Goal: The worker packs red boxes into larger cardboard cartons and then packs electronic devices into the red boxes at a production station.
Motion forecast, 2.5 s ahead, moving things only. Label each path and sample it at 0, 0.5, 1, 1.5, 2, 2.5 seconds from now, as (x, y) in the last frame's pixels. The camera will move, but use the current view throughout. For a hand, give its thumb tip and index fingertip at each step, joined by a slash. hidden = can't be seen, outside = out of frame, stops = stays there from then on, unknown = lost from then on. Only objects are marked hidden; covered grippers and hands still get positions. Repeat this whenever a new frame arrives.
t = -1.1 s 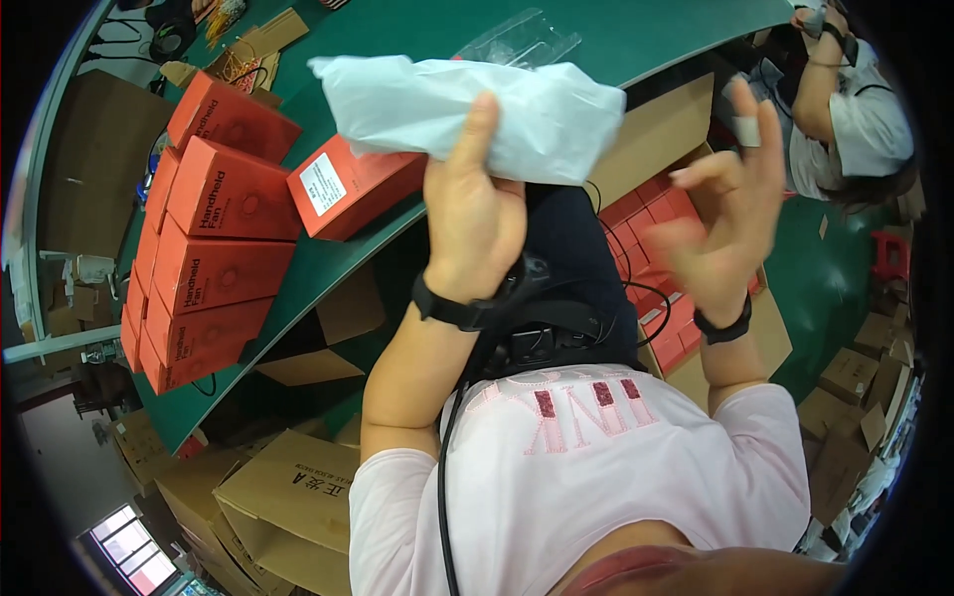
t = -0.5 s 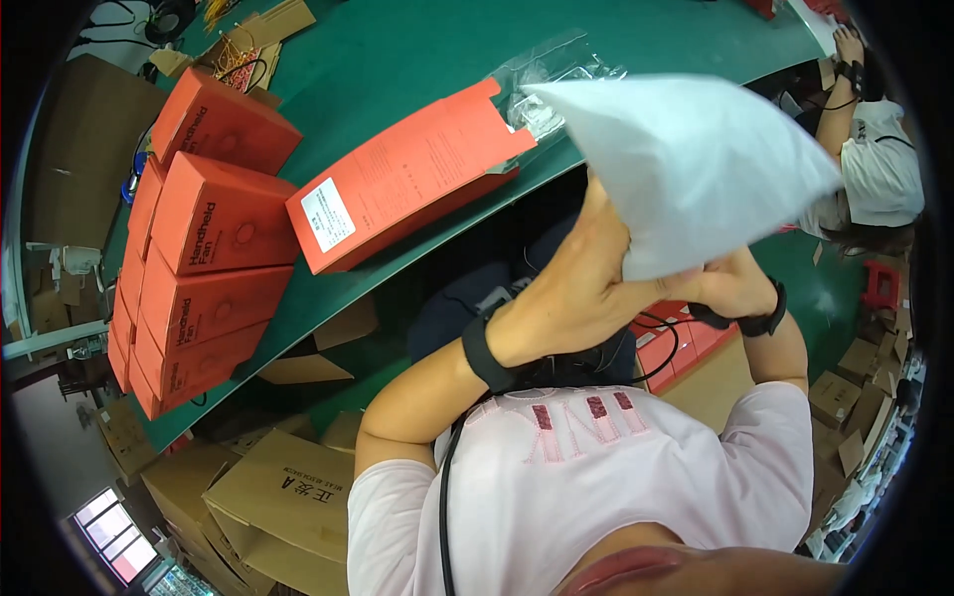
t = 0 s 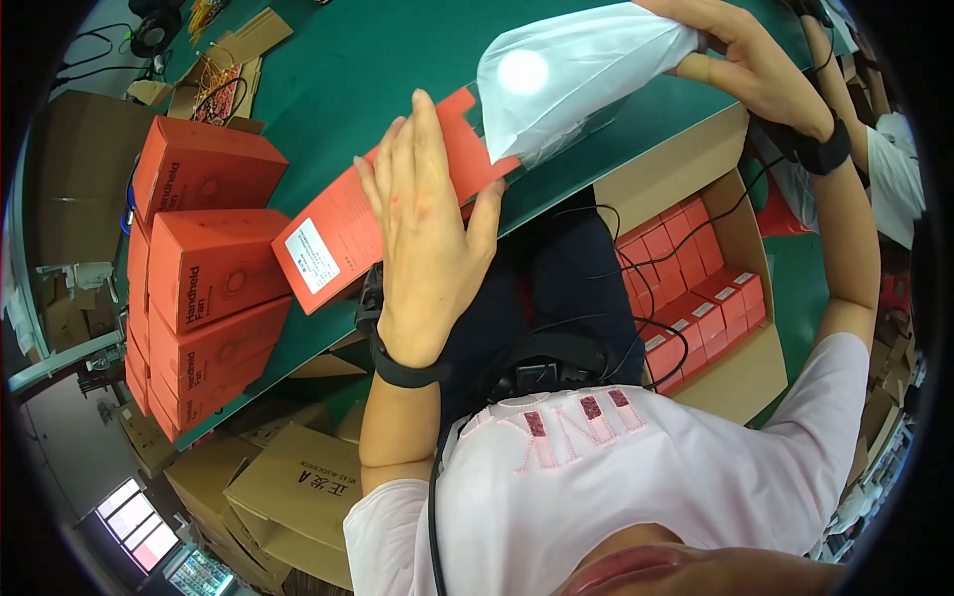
handheld fan in white wrapper: (581, 72) (517, 123) (536, 103) (513, 128) (428, 22) (196, 128)
open red box with white label: (365, 216) (365, 216) (369, 211) (380, 205) (387, 165) (433, 308)
clear plastic tray: (569, 137) (569, 137) (552, 128) (529, 129) (423, 69) (201, 219)
left hand: (487, 188)/(417, 97) (453, 195)/(396, 93) (497, 180)/(419, 85) (480, 199)/(410, 113) (505, 142)/(294, 63) (423, 133)/(155, 47)
right hand: (645, 60)/(608, 5) (587, 102)/(535, 67) (602, 44)/(609, 34) (511, 119)/(523, 122) unknown

